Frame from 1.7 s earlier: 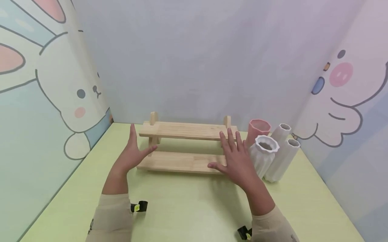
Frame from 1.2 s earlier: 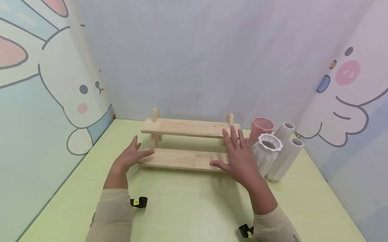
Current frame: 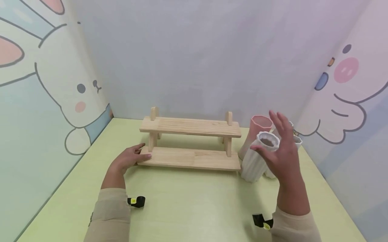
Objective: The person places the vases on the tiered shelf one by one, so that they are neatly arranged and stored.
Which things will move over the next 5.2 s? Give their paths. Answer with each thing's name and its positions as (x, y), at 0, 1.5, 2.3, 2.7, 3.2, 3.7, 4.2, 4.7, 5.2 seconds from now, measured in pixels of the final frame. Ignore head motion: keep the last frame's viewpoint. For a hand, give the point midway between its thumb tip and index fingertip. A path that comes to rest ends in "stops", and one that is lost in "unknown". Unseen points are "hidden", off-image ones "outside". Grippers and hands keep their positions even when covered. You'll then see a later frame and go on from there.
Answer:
right hand: (268, 132) (266, 136) (266, 145) (265, 144) (265, 141) (272, 135) (269, 134) (264, 135) (259, 134)

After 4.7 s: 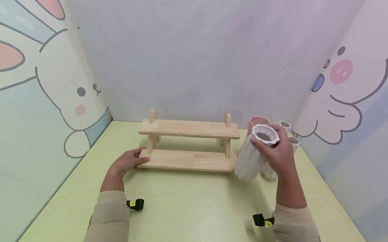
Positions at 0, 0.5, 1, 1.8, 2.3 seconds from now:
white ribbed wide-mouth vase: (253, 155) (249, 154) (245, 154) (240, 155) (236, 156)
right hand: (262, 135) (257, 135) (251, 135) (246, 136) (243, 137)

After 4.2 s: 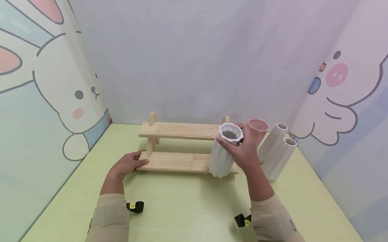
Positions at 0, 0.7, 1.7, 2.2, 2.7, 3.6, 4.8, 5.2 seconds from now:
white ribbed wide-mouth vase: (224, 152) (218, 150) (206, 149) (201, 148) (197, 147) (187, 144) (174, 143) (168, 142)
right hand: (226, 134) (219, 132) (204, 131) (199, 130) (195, 128) (183, 126) (168, 125) (162, 124)

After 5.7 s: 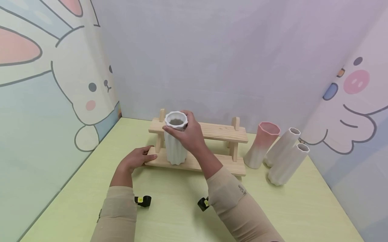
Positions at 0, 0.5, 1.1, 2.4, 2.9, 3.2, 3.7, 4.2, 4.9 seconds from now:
white ribbed wide-mouth vase: (176, 139) (172, 138) (170, 137) (168, 137) stops
right hand: (170, 120) (166, 119) (163, 119) stops

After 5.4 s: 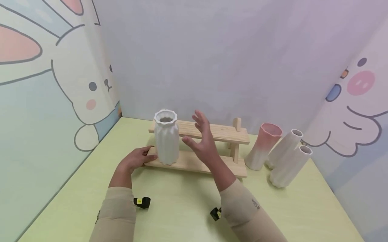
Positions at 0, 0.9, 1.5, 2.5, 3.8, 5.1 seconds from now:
right hand: (191, 123) (222, 132) (247, 126) (278, 127) (277, 127) (282, 124)

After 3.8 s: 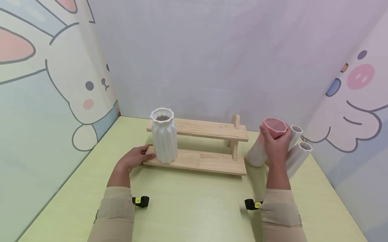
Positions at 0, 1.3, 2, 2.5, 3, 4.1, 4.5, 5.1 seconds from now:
pink and white gradient vase: (263, 143) (267, 141) (266, 140) (264, 140) (263, 139) (259, 139) (256, 139) (250, 139)
right hand: (275, 124) (281, 120) (280, 119) (279, 119) (278, 118) (270, 118) (265, 119) (256, 120)

